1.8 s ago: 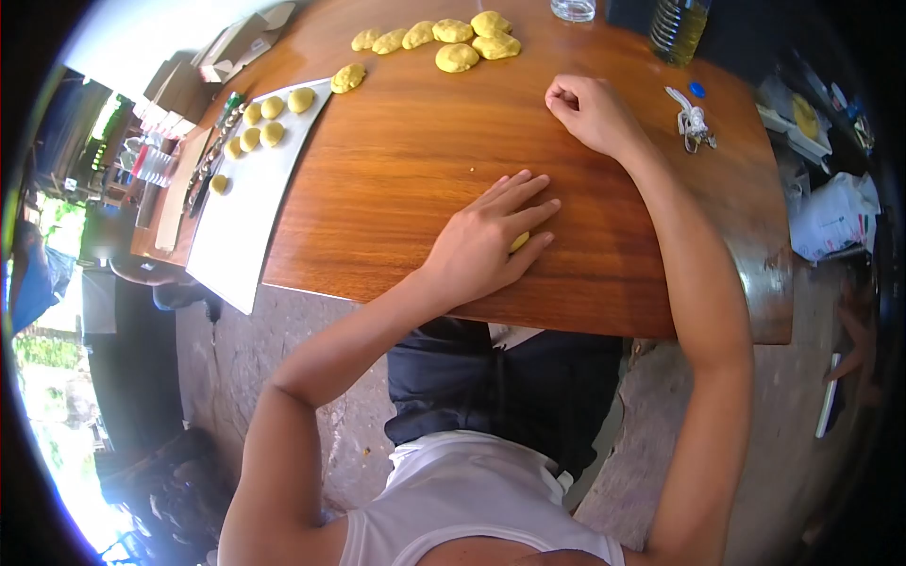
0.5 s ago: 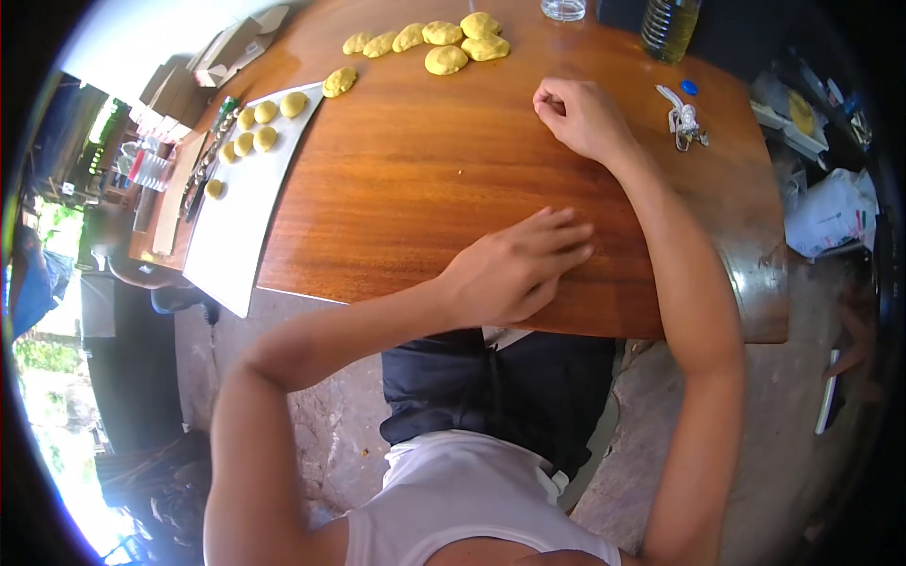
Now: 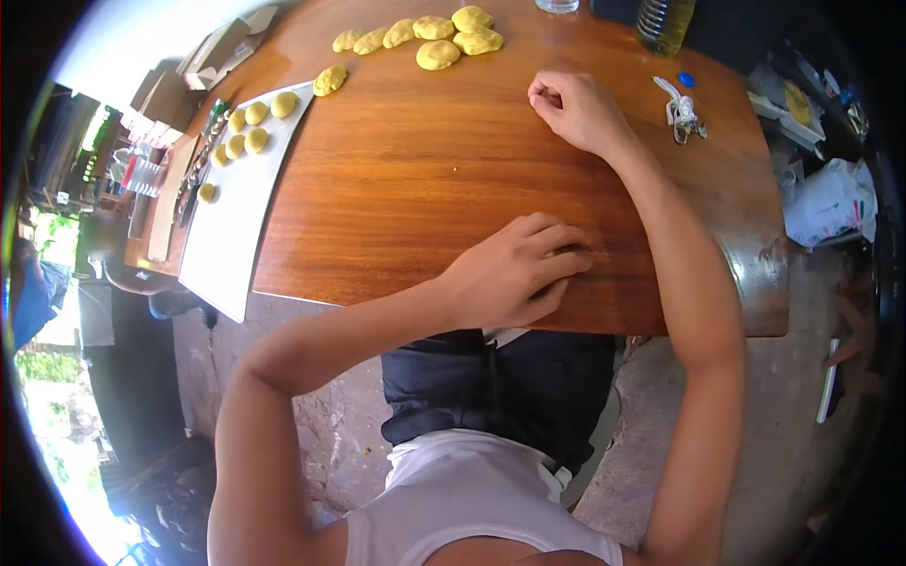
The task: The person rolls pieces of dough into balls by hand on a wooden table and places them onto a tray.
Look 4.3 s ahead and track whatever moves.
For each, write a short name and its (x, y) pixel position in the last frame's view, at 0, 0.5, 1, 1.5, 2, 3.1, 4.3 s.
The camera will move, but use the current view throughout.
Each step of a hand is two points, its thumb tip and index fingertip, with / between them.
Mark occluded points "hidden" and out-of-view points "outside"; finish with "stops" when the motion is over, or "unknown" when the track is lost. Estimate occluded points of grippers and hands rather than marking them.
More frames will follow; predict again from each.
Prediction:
yellow dough ball: (507, 257) (519, 243) (520, 258) (512, 263) hidden (397, 216) (406, 232)
left hand: (557, 281)/(584, 258) (543, 263)/(542, 227) (544, 264)/(529, 253) (525, 266)/(524, 252) (514, 253)/(512, 237) (402, 235)/(409, 187) (423, 224)/(435, 201)

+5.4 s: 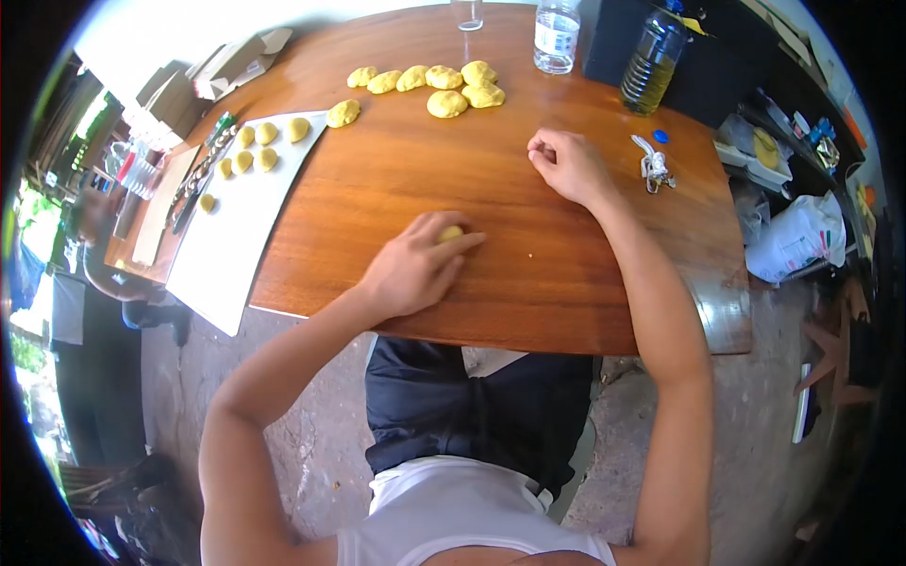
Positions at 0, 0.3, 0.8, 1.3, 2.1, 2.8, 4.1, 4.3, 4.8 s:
yellow dough ball: (450, 236) (450, 225) (450, 208) (439, 203) (433, 219) (428, 234) (451, 227) (453, 230) (445, 266)
left hand: (461, 260)/(475, 232) (481, 194)/(488, 172) (470, 203)/(482, 180) (456, 196)/(468, 179) (457, 260)/(473, 237) (436, 215)/(443, 198) (453, 259)/(449, 180) (473, 259)/(480, 187) (460, 279)/(462, 229)

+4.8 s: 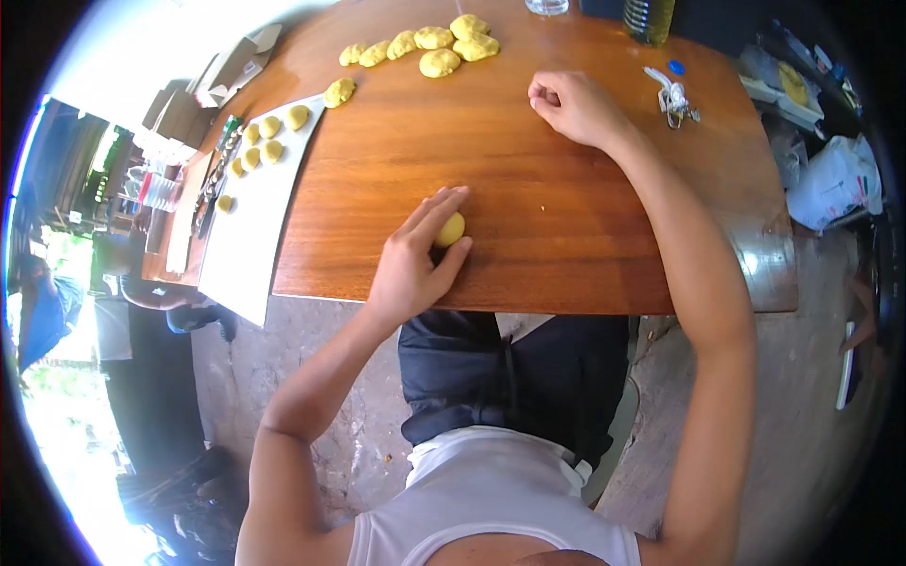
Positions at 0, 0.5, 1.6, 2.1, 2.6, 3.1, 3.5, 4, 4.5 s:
yellow dough ball: (449, 229) hidden (472, 185) (435, 202) (444, 220) (464, 198) (452, 165) (440, 177) (429, 212)
left hand: (467, 241)/(462, 188) (522, 183)/(532, 155) (493, 189)/(514, 157) (444, 204)/(449, 177) (458, 233)/(473, 207) (485, 201)/(478, 190) (478, 156)/(467, 151) (459, 170)/(456, 160) (448, 218)/(444, 201)

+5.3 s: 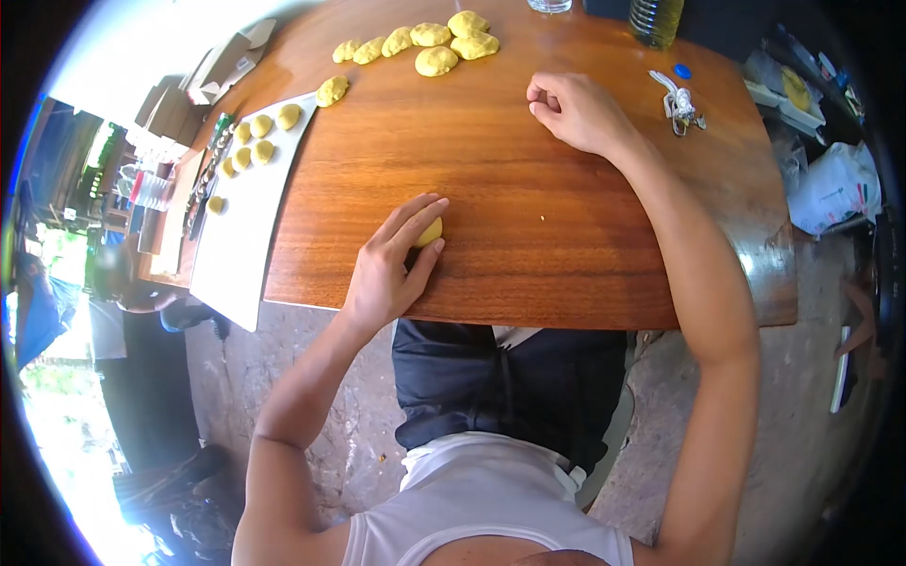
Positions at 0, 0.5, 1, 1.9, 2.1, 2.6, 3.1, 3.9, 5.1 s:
yellow dough ball: (428, 231) (407, 219) (427, 216) (445, 224) (443, 222) (443, 221) stops
left hand: (440, 243)/(442, 202) (424, 235)/(403, 199) (424, 237)/(402, 184) (444, 253)/(420, 180) (449, 248)/(430, 183) (452, 243)/(435, 188) (455, 235)/(438, 180) (457, 240)/(444, 185) (465, 242)/(424, 167)

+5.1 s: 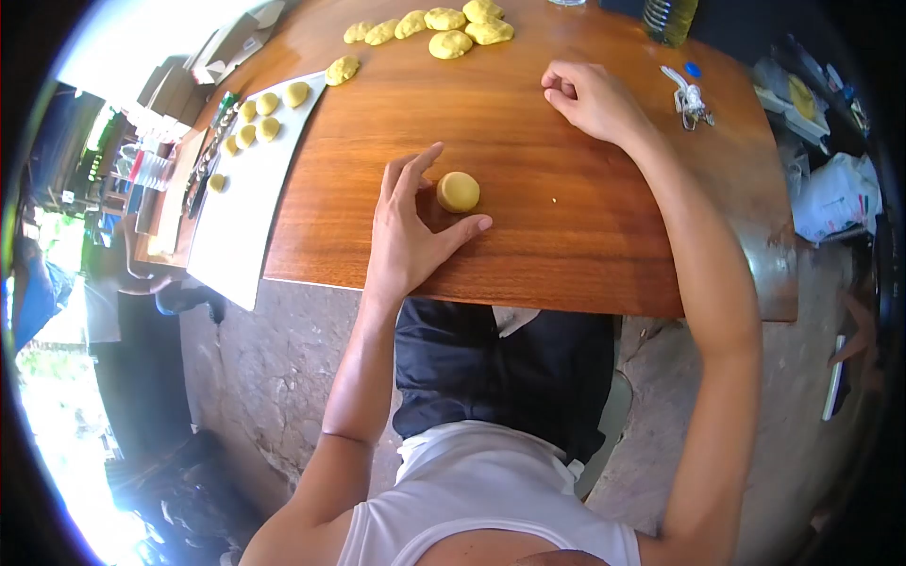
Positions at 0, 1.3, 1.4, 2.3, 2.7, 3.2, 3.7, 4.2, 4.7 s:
left hand: (476, 221)/(437, 144) (490, 221)/(438, 125) (493, 220)/(449, 126) (479, 215)/(449, 123) (487, 216)/(452, 124) (488, 224)/(457, 134) (490, 216)/(472, 140) (486, 207)/(474, 134) (486, 209)/(458, 132)

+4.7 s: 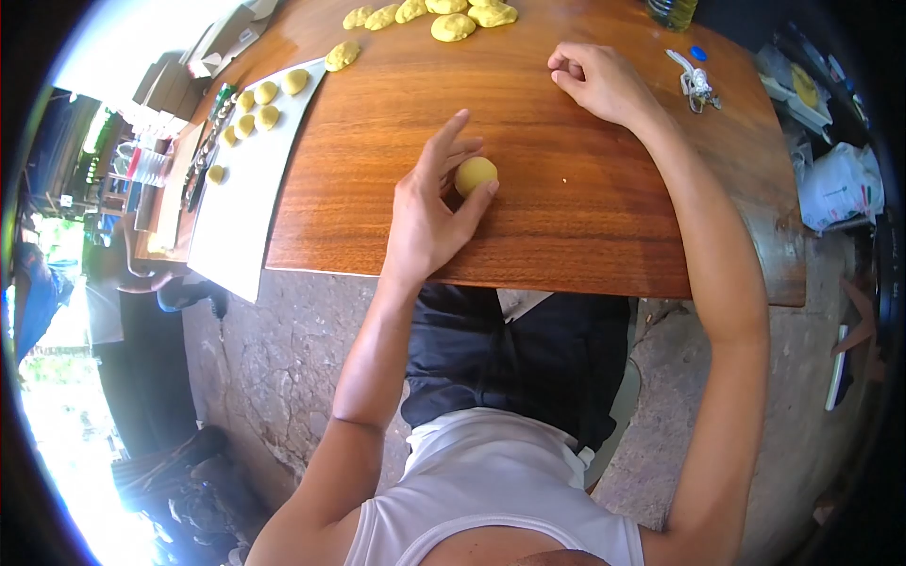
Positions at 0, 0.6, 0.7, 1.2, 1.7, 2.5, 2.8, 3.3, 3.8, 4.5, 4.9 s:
yellow dough ball: (476, 177) (477, 179) (477, 179) (347, 172) (224, 169) stops
yellow dough lump: (453, 27) (453, 27) (453, 27) (453, 27) (453, 27) (453, 27) (453, 27) (453, 27) (453, 27) (455, 26) (503, 102)
left hand: (495, 190)/(466, 112) (484, 202)/(446, 128) (482, 202)/(448, 129) (366, 187)/(324, 145) (232, 170)/(214, 164) (245, 170)/(219, 166) (235, 170)/(215, 174) (242, 167)/(220, 168) (222, 196)/(223, 169) (468, 35)/(440, 13) (474, 92)/(482, 84)
right hand: (556, 72)/(557, 61) (555, 72)/(558, 61) (554, 74)/(555, 65) (555, 73)/(558, 65) (558, 73)/(560, 66) (558, 73)/(559, 66) (559, 74)/(559, 67) (558, 73)/(560, 66) (556, 75)/(560, 68) (555, 74)/(558, 68) (492, 99)/(484, 70)

